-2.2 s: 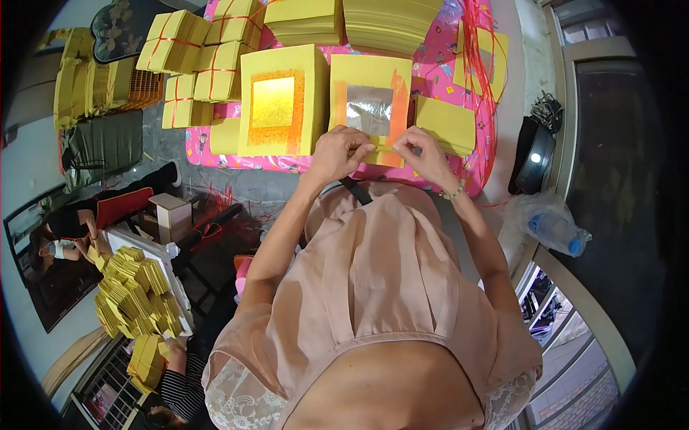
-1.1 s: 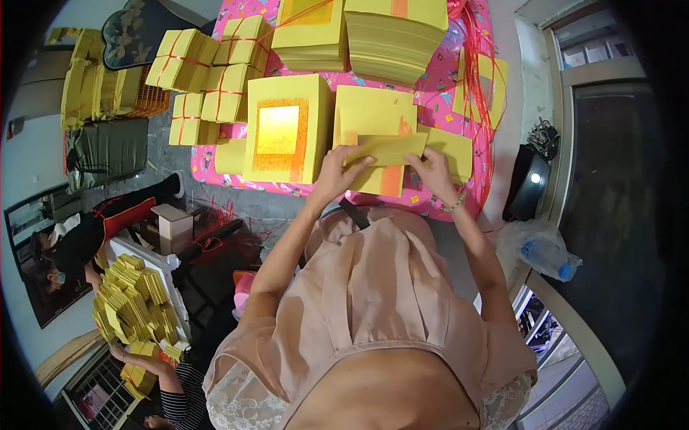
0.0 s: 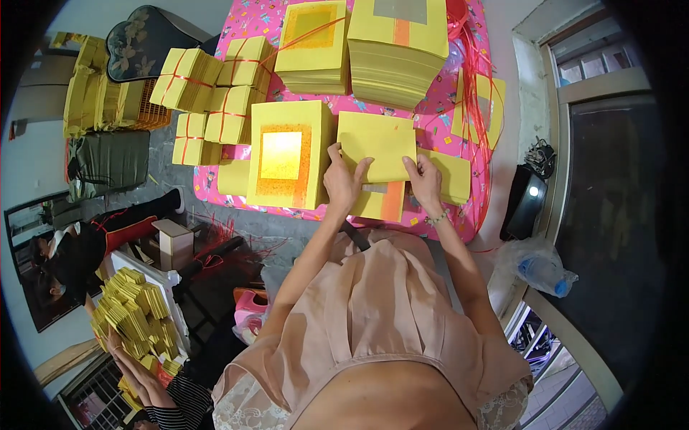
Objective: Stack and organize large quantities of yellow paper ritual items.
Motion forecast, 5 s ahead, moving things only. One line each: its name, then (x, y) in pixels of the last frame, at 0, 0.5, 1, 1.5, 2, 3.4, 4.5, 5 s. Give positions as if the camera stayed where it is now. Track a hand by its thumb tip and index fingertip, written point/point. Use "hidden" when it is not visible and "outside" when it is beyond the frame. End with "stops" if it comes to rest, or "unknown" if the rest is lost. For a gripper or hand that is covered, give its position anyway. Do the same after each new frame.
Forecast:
bunch of yellow joss paper sheets with silver foil: (377, 147) (376, 146) (378, 143) (380, 143) (382, 145) (394, 162) (426, 168) (445, 170)
left hand: (370, 160)/(341, 147) (367, 158)/(344, 141) (383, 168)/(370, 150) (383, 170)/(376, 141) (382, 169)/(376, 140) (393, 147)/(392, 138) (428, 150)/(424, 142) (453, 166)/(450, 145)
right hand: (405, 159)/(415, 171) (404, 158)/(414, 170) (405, 158)/(414, 169) (404, 158)/(414, 169) (404, 159)/(412, 166) (416, 161)/(411, 160) (436, 193)/(429, 194) (466, 180)/(465, 179)

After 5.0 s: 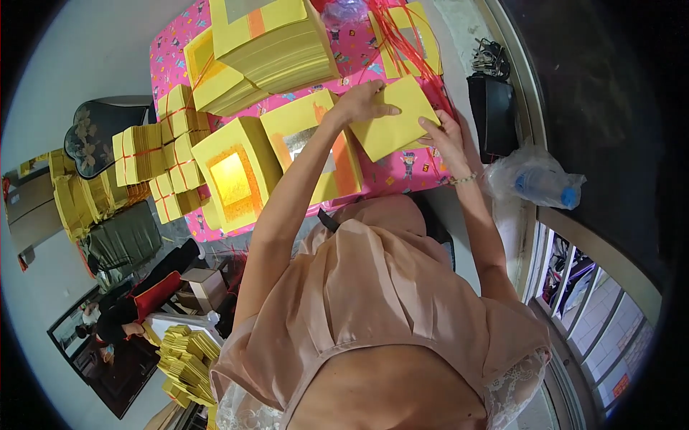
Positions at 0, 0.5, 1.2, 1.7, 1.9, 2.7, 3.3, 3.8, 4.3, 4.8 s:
bunch of yellow joss paper sheets with silver foil: (394, 118) (393, 123) (394, 123) (398, 123) (398, 124) (395, 119) (379, 127) stops
left hand: (398, 111)/(390, 91) (383, 118)/(376, 104) (383, 118)/(377, 104) (405, 129)/(381, 104) (407, 130)/(382, 103) (402, 120)/(389, 94) (323, 194)/(313, 171) (334, 199)/(322, 170) (332, 192)/(323, 169) (323, 185)/(330, 173)
right hand: (421, 119)/(422, 118) (416, 129)/(419, 135) (416, 132)/(433, 124) (409, 152)/(430, 140) (410, 151)/(430, 142) (402, 142)/(409, 133) (361, 188)/(356, 170) (353, 187)/(354, 182) (350, 173)/(356, 170) (351, 171)/(358, 170)

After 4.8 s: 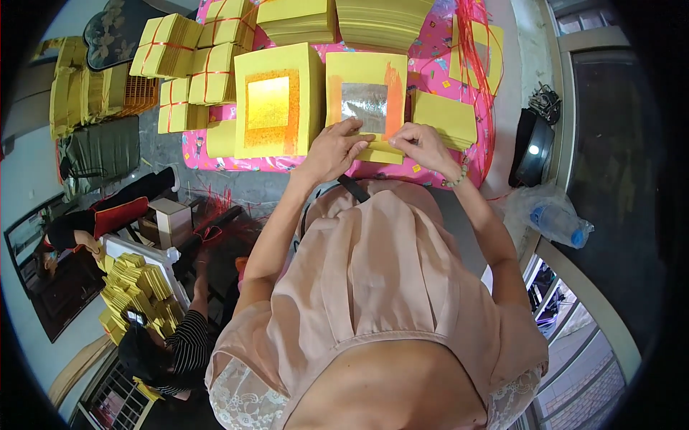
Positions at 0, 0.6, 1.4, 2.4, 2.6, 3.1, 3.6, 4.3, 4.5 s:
bunch of yellow joss paper sheets with silver foil: (365, 103) (365, 103) (371, 106) (370, 88) stops
left hand: (364, 144)/(372, 137) (363, 142)/(370, 136) (363, 167)/(371, 128) (356, 99)/(330, 76) (379, 122)/(380, 96) unknown
right hand: (393, 143)/(397, 145) (390, 151)/(390, 138) (404, 140)/(399, 130) (399, 96)/(409, 102) (397, 95)/(410, 104) (398, 92)/(411, 105) (398, 96)/(412, 103) (399, 112)/(410, 112) (402, 113)/(409, 115)

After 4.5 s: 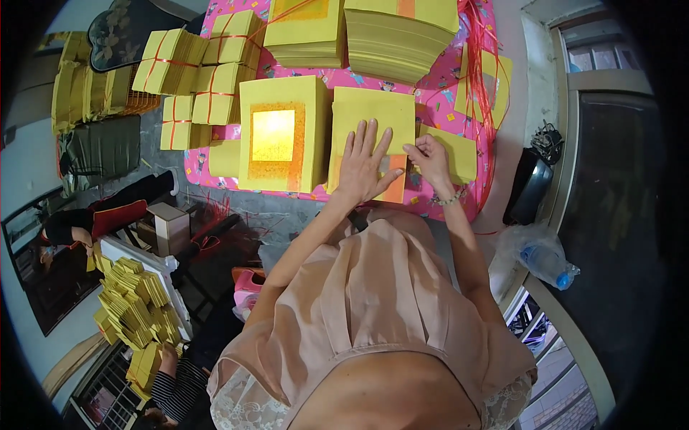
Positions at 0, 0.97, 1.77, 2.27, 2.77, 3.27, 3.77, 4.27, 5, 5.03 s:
bunch of yellow joss paper sheets with silver foil: (376, 120) (373, 121) (401, 129) (454, 139) (440, 151) (440, 155) (439, 152) stops
left hand: (401, 171)/(388, 129) (389, 186)/(379, 146) (380, 147)/(354, 114) (432, 144)/(428, 131) (419, 162)/(407, 142) (418, 169)/(403, 140) (423, 168)/(402, 142) (420, 187)/(419, 168) (430, 197)/(436, 179) (424, 196)/(431, 179)
right hand: (404, 146)/(411, 147) (393, 149)/(412, 142) (430, 153)/(437, 154) (462, 161)/(463, 156) (448, 166)/(452, 167) (448, 172)/(454, 169) (430, 167)/(446, 142) (428, 165)/(441, 142) (440, 159)/(453, 136) (441, 158)/(455, 136)

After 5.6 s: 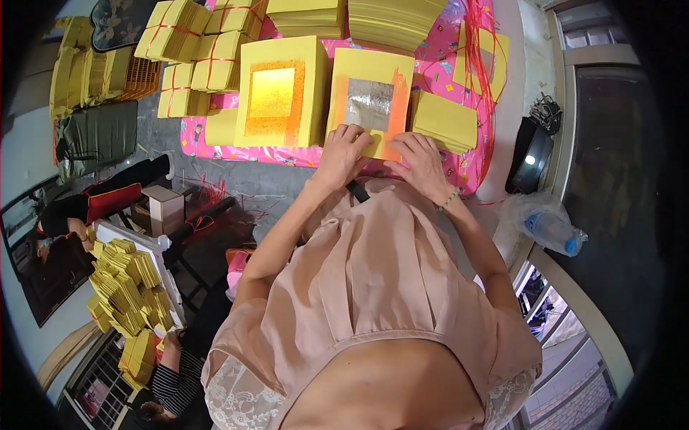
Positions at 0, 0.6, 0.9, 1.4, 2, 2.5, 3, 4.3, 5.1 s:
bunch of yellow joss paper sheets with silver foil: (368, 104) (368, 102) (370, 102) (370, 101) (377, 100) (377, 102) (377, 86) stops
left hand: (365, 161)/(372, 139) (369, 150)/(365, 145) (368, 148)/(364, 144) (367, 146)/(363, 142) (373, 154)/(374, 129) (370, 125)/(367, 115) (373, 120)/(355, 87) (399, 139)/(392, 102) unknown
right hand: (391, 163)/(392, 145) (393, 146)/(395, 145) (394, 146)/(396, 145) (395, 145)/(397, 144) (410, 137)/(406, 128) (411, 121)/(412, 113) (408, 96)/(418, 104) (401, 112)/(411, 113) (405, 114)/(411, 115)

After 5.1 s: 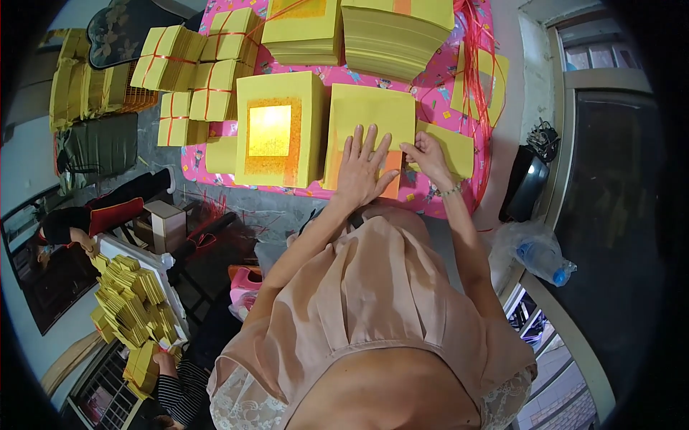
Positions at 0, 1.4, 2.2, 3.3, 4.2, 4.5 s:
bunch of yellow joss paper sheets with silver foil: (374, 119) (371, 115) (442, 127) (436, 149) stops
right hand: (401, 144)/(408, 144) (402, 142)/(407, 144) (462, 161)/(462, 165) (447, 164)/(466, 150) (438, 160)/(452, 141) (439, 157)/(449, 139)

